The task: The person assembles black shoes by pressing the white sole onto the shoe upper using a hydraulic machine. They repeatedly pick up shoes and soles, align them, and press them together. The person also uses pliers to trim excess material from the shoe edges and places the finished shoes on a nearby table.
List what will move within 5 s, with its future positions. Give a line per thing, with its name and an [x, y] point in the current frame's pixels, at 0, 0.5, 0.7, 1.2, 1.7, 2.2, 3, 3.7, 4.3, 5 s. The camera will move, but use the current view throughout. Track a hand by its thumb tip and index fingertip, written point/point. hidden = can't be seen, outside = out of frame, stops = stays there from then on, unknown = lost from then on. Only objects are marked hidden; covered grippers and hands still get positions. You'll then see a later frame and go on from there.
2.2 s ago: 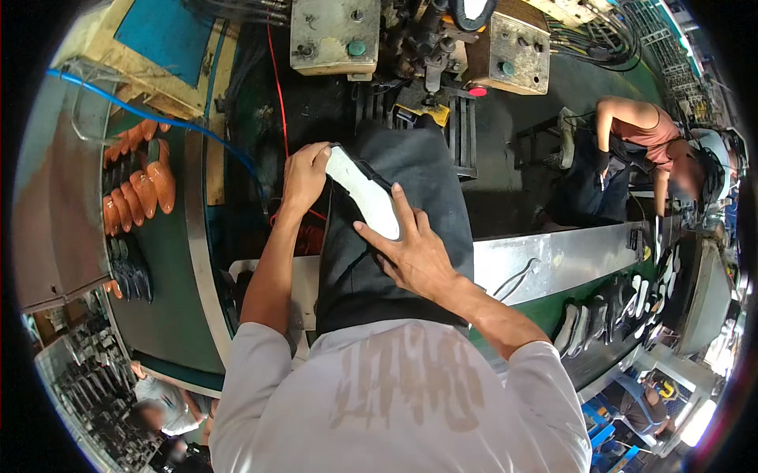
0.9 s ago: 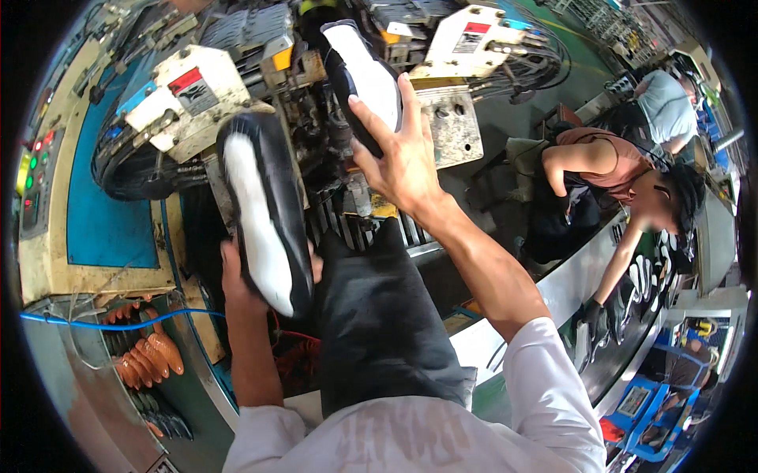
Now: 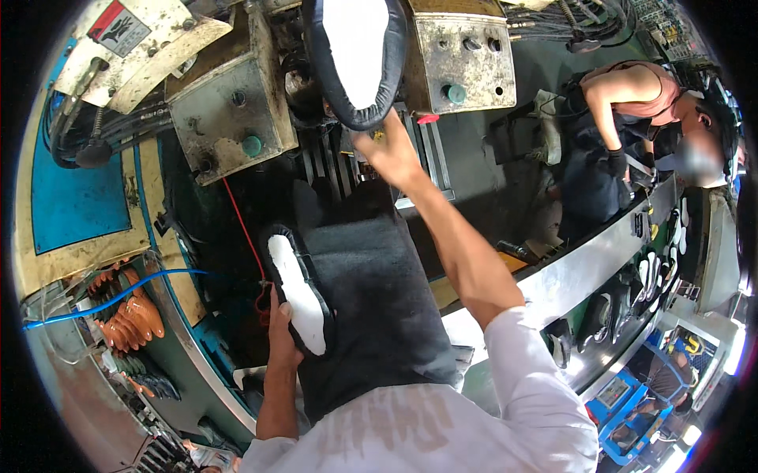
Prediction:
black shoe with white insole: [300, 291] [305, 287] [307, 290] [301, 232] [305, 222] [278, 317] [177, 370] [175, 358] hidden hidden
black shoe with white insole: [355, 50] [355, 5] [351, 2] hidden hidden hidden hidden hidden hidden hidden
black shoe with white insole: hidden hidden hidden hidden hidden hidden hidden hidden [543, 333] [519, 338]
left hand: [288, 306]/[284, 278] [290, 301]/[299, 272] [290, 309]/[301, 275] [297, 280]/[271, 216] [305, 271]/[270, 203] [272, 344]/[249, 298] [193, 363]/[168, 368] [189, 348]/[170, 355] [380, 310]/[391, 299] [439, 321]/[448, 312]
right hand: [353, 133]/[366, 102] [314, 103]/[307, 35] [315, 88]/[309, 34] outside outside [215, 243]/[233, 234] [421, 213]/[421, 207] [483, 215]/[477, 202] [503, 407]/[501, 404] [518, 356]/[544, 350]

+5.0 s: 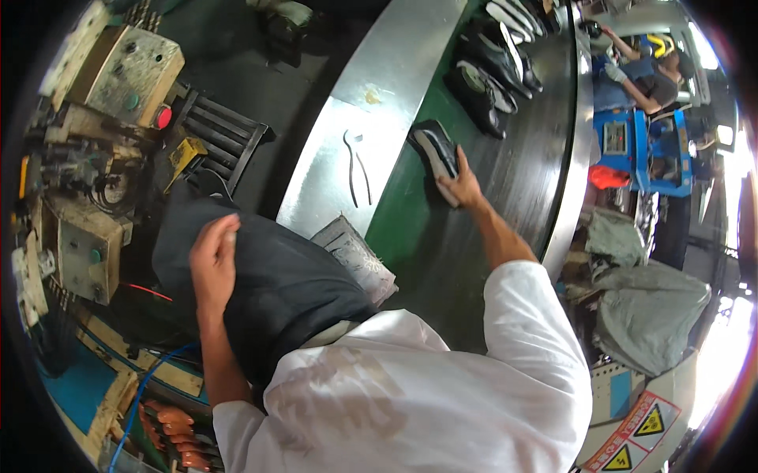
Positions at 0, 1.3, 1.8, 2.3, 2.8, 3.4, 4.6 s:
black shoe with white insole: hidden hidden [71, 160] [71, 160] [71, 160] [107, 317] [130, 251]
black shoe with white insole: [437, 160] [228, 276] [173, 243] [210, 220] [187, 145] [49, 158] hidden
left hand: [228, 232]/[232, 218] [217, 327]/[160, 297] [138, 286]/[110, 250] [156, 224]/[154, 216] [46, 217]/[56, 202] [84, 363]/[88, 317] [112, 277]/[88, 270]
right hand: [438, 174]/[460, 145] [227, 283]/[188, 236] [197, 288]/[162, 225] [240, 277]/[202, 264] [184, 224]/[149, 202] [60, 201]/[38, 193] unknown

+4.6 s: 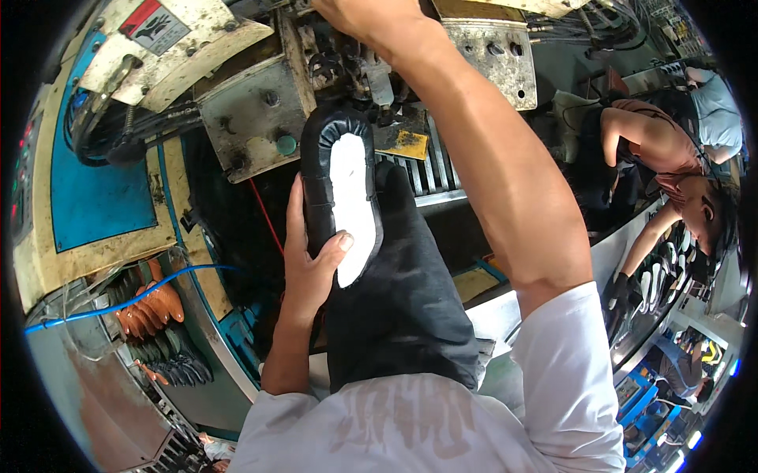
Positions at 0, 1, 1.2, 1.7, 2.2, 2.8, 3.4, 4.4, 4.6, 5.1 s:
black shoe with white insole: [343, 199] [219, 386] [224, 397] hidden hidden hidden hidden hidden hidden hidden
black shoe with white insole: hidden hidden hidden hidden hidden hidden hidden [421, 47] [421, 47] [292, 78]
black shoe with white insole: hidden hidden hidden hidden [512, 361] [525, 358] [426, 332] [414, 301] [434, 289] [428, 28]
left hand: [344, 238]/[304, 175] [240, 394]/[214, 394] [240, 409]/[221, 398] [219, 371]/[209, 362] [274, 313]/[272, 296] [525, 314]/[531, 303] [406, 306]/[413, 283] [398, 269]/[393, 244] [395, 240]/[392, 218] [268, 82]/[305, 50]
right hand: outside [342, 232]/[341, 216] [401, 226]/[400, 211] [506, 325]/[502, 327] [517, 385]/[542, 365] [499, 392]/[531, 372] [419, 361]/[454, 311] [432, 351]/[422, 325] [445, 350]/[432, 330] [430, 135]/[410, 57]

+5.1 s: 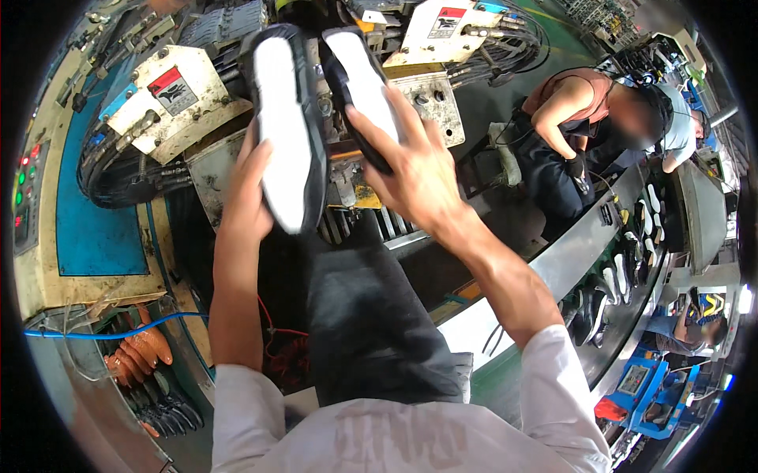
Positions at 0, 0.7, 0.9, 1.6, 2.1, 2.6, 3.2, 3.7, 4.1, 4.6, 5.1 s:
black shoe with white insole: [285, 130] [259, 276] [278, 253] [301, 222] [204, 420] [212, 447] hidden hidden hidden hidden [211, 454]
black shoe with white insole: [361, 95] [323, 74] [315, 51] hidden hidden hidden hidden hidden hidden hidden hidden
black shoe with white insole: hidden hidden hidden hidden hidden hidden [544, 341] [546, 335] [509, 350] [408, 362] [404, 369]
left hand: [263, 136]/[284, 116] [234, 292]/[268, 273] [261, 278]/[269, 249] [307, 263]/[285, 220] [216, 410]/[189, 413] [238, 451]/[214, 439] [207, 410]/[202, 404] [366, 301]/[368, 290] [497, 278]/[505, 278] [384, 308]/[383, 297] [373, 330]/[386, 310]
right hand: [372, 168]/[351, 116] [323, 127]/[315, 93] [308, 90]/[303, 59] [310, 39]/[301, 14] [427, 192]/[419, 178] [458, 219]/[452, 207] [502, 379]/[501, 378] [527, 349]/[542, 348] [501, 376]/[505, 342] [397, 363]/[417, 324] [417, 339]/[410, 310]

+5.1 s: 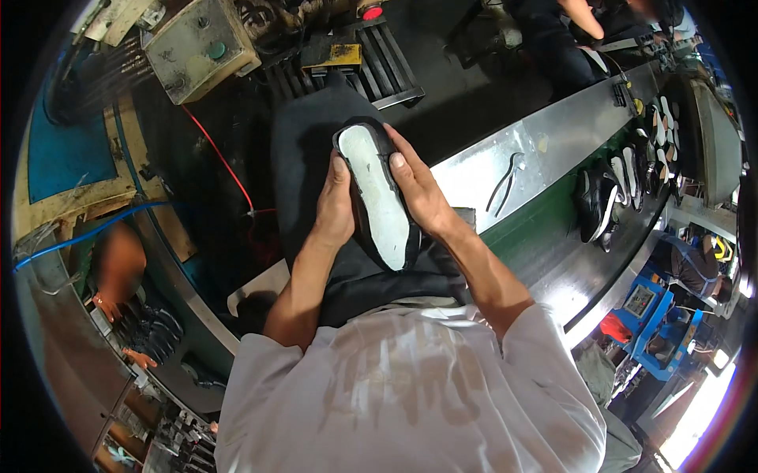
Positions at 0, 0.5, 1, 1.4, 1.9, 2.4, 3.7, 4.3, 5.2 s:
black shoe with white insole: hidden hidden outside outside outside [179, 192] [212, 63] [187, 349] hidden
black shoe with white insole: [377, 195] [375, 162] [381, 156] [421, 65] outside outside hidden hidden hidden
left hand: [337, 155]/[358, 138] [355, 138]/[340, 129] [338, 117]/[341, 108] outside [170, 4]/outside [149, 196]/[197, 157] [192, 80]/[255, 65] [208, 336]/[187, 345] [186, 341]/[179, 336]
right hand: [393, 156]/[386, 131] [385, 235]/[372, 180] [399, 231]/[382, 200] [425, 168]/[421, 130] outside outside outside [264, 109]/[268, 106] [453, 158]/[450, 168]

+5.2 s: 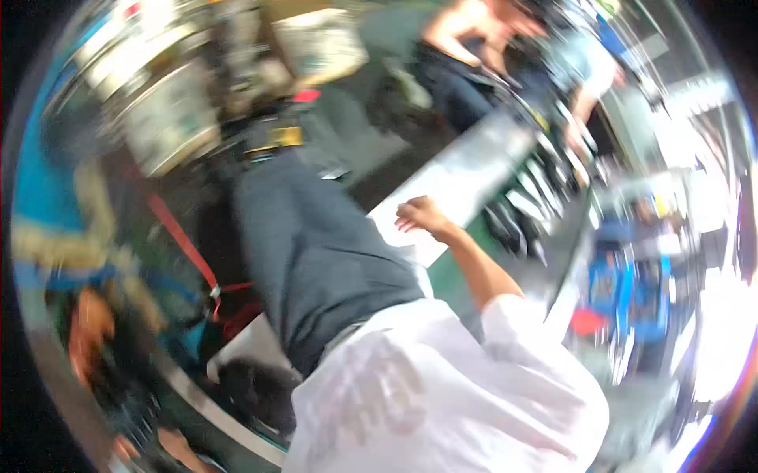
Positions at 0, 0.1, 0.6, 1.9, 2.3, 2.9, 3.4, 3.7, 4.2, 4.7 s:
black shoe with white insole: hidden [512, 228] [512, 228] [323, 198] [339, 222] [340, 227] [352, 236] [350, 236] [337, 214] [331, 214]
left hand: [165, 418]/[157, 414] [159, 368]/[156, 363] [301, 200]/[302, 193] [287, 148]/[286, 140] [308, 175]/[306, 166] [293, 186]/[302, 168] [321, 200]/[316, 185] [332, 209]/[313, 189] [313, 193]/[297, 180] [291, 184]/[292, 178]
right hand: [398, 207]/[397, 217] [432, 250]/[432, 262] [498, 287]/[512, 283] [337, 239]/[342, 194] [330, 203]/[332, 179] [346, 202]/[341, 187] [349, 199]/[350, 188] [348, 212]/[350, 195] [366, 274]/[337, 251] [357, 270]/[332, 258]

